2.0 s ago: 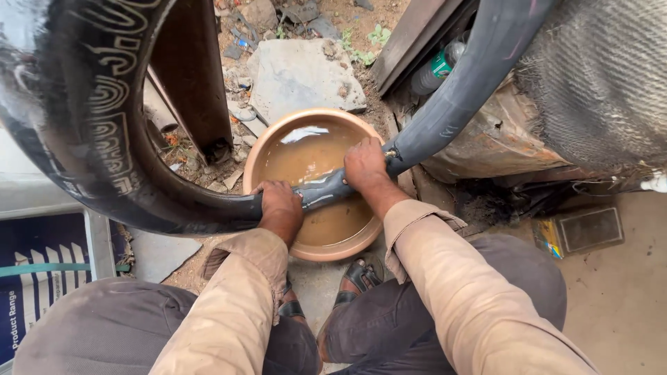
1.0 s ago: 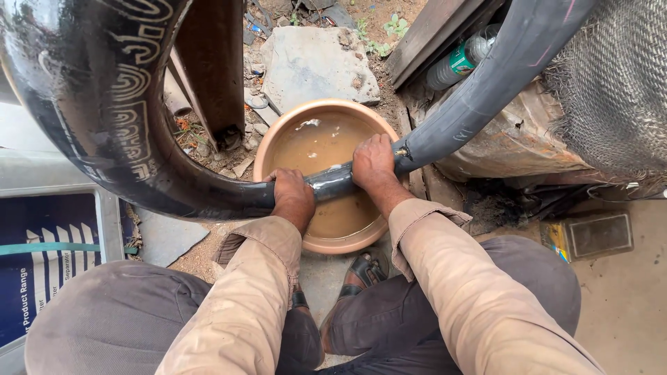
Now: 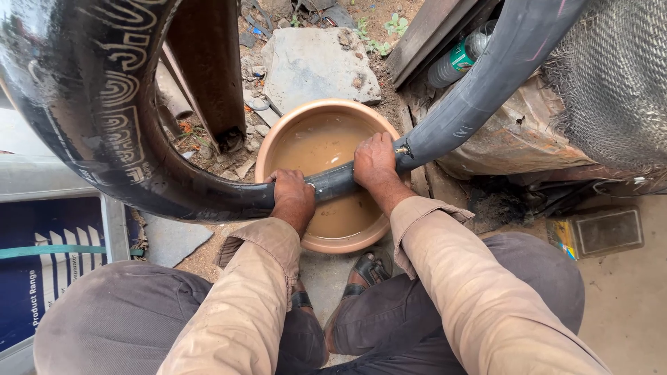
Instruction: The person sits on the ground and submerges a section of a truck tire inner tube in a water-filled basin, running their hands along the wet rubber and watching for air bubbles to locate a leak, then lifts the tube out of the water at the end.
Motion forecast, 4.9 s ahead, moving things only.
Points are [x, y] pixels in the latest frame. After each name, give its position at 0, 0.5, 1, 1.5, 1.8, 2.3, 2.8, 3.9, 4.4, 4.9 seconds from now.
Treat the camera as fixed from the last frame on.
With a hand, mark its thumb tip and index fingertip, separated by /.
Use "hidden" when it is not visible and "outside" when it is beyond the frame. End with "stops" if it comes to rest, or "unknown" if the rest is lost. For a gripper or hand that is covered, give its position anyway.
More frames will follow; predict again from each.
left hand: [304, 201]/[302, 189] [289, 209]/[298, 194] [289, 220]/[302, 193] [294, 219]/[316, 195] [300, 207]/[312, 194] [304, 201]/[300, 191] [305, 205]/[301, 192] [311, 212]/[313, 198] [310, 215]/[312, 204] [299, 203]/[309, 191]
right hand: [364, 162]/[370, 151] [356, 178]/[363, 161] [355, 159]/[351, 136] [384, 180]/[382, 147] [375, 181]/[372, 156] [364, 179]/[367, 163] [367, 169]/[367, 161] [366, 166]/[366, 159] [367, 169]/[368, 160] [373, 176]/[372, 163]

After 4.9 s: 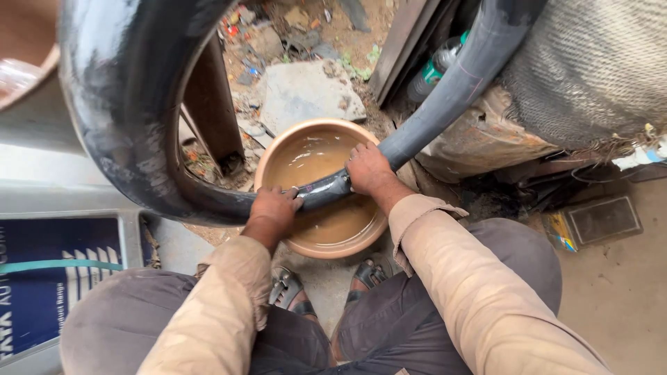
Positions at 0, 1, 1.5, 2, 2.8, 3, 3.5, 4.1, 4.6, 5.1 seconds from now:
right hand: [356, 181]/[354, 169] [355, 185]/[364, 156] [346, 187]/[351, 162] [347, 166]/[348, 161] [345, 177]/[350, 163] stops

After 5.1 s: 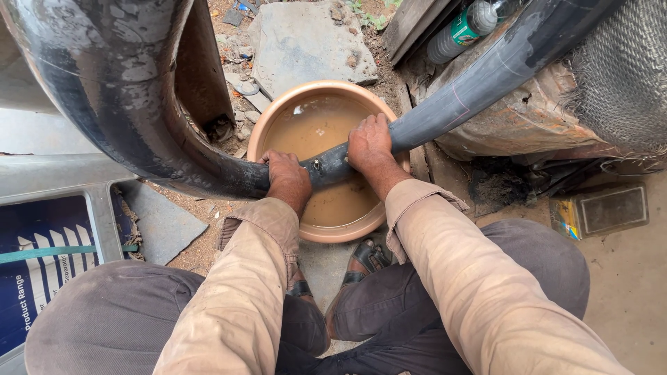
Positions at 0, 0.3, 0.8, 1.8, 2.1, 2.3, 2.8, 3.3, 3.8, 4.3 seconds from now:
left hand: [294, 190]/[293, 176] [296, 191]/[294, 176] [299, 183]/[297, 172] [302, 189]/[301, 178] [302, 186]/[308, 172] [301, 189]/[325, 158] [301, 186]/[320, 171] [300, 190]/[311, 174] [305, 189]/[315, 175] [305, 196]/[308, 188]
right hand: [358, 146]/[363, 135] [357, 146]/[362, 134] [359, 146]/[364, 136] [361, 145]/[363, 136] [363, 144]/[367, 136] [363, 144]/[366, 137] [356, 144]/[356, 141] [339, 176]/[344, 165] [341, 164]/[341, 161] [340, 161]/[341, 159]

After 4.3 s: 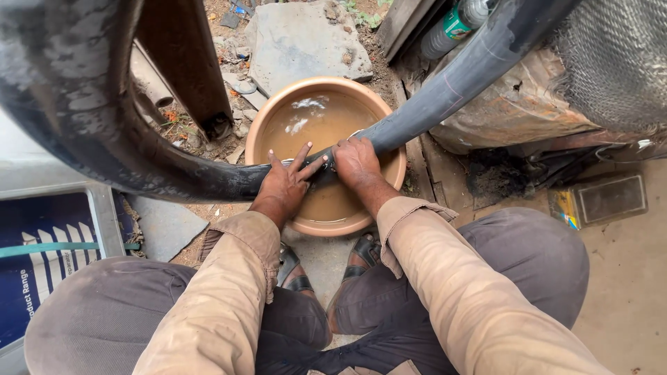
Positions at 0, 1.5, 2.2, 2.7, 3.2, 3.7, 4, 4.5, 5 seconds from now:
left hand: [302, 194]/[305, 186] [301, 186]/[324, 157] [296, 189]/[313, 157] [297, 186]/[313, 158] [299, 186]/[316, 149] [298, 186]/[309, 161] [300, 186]/[307, 165] [303, 183]/[309, 163] [283, 184]/[294, 167]
right hand: [337, 159]/[338, 157] [339, 156]/[338, 154] [336, 158]/[338, 154] [339, 155]/[338, 154] [339, 155]/[338, 153] [339, 156]/[338, 154] [339, 158]/[338, 154] [340, 156]/[340, 152] [327, 175]/[336, 159]

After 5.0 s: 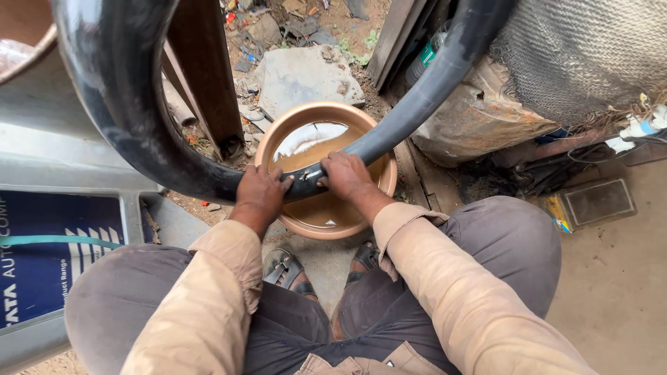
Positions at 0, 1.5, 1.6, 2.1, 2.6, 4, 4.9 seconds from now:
black rubber inner tube: [305, 181] [327, 171] [327, 172] stops
left hand: [279, 193]/[290, 179] [299, 198]/[307, 186] [300, 198]/[307, 185] [306, 203]/[311, 183] [303, 206]/[312, 182] [303, 203]/[302, 184] [305, 202]/[301, 184]
right hand: [319, 184]/[327, 170] [350, 167]/[353, 142] [349, 168]/[355, 144] [350, 167]/[354, 146] [350, 145]/[353, 142] [347, 151]/[352, 143] [349, 152]/[352, 144]

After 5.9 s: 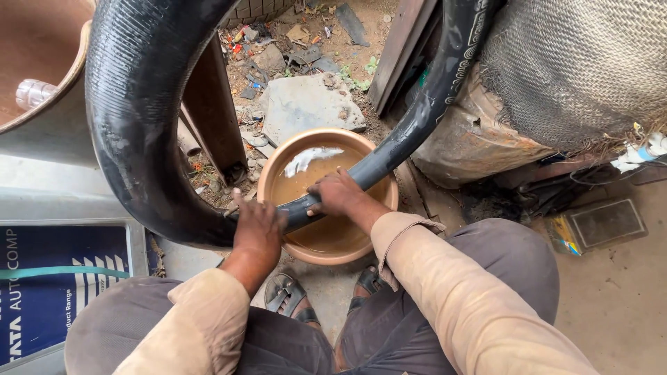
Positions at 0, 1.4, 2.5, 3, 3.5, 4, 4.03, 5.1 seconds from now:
black rubber inner tube: [298, 211] [317, 199] stops
left hand: [276, 236]/[284, 207] [296, 228]/[287, 213] [293, 229]/[286, 216] [290, 230]/[286, 216] [292, 230]/[285, 217] [295, 229]/[285, 216] [294, 229]/[285, 216] [298, 220]/[301, 209]
right hand: [309, 215]/[309, 190] [343, 177]/[351, 162] [345, 174]/[351, 162] [345, 174]/[352, 163] [344, 175]/[351, 162] [344, 175]/[351, 164] [344, 175]/[351, 164] [344, 176]/[345, 175]

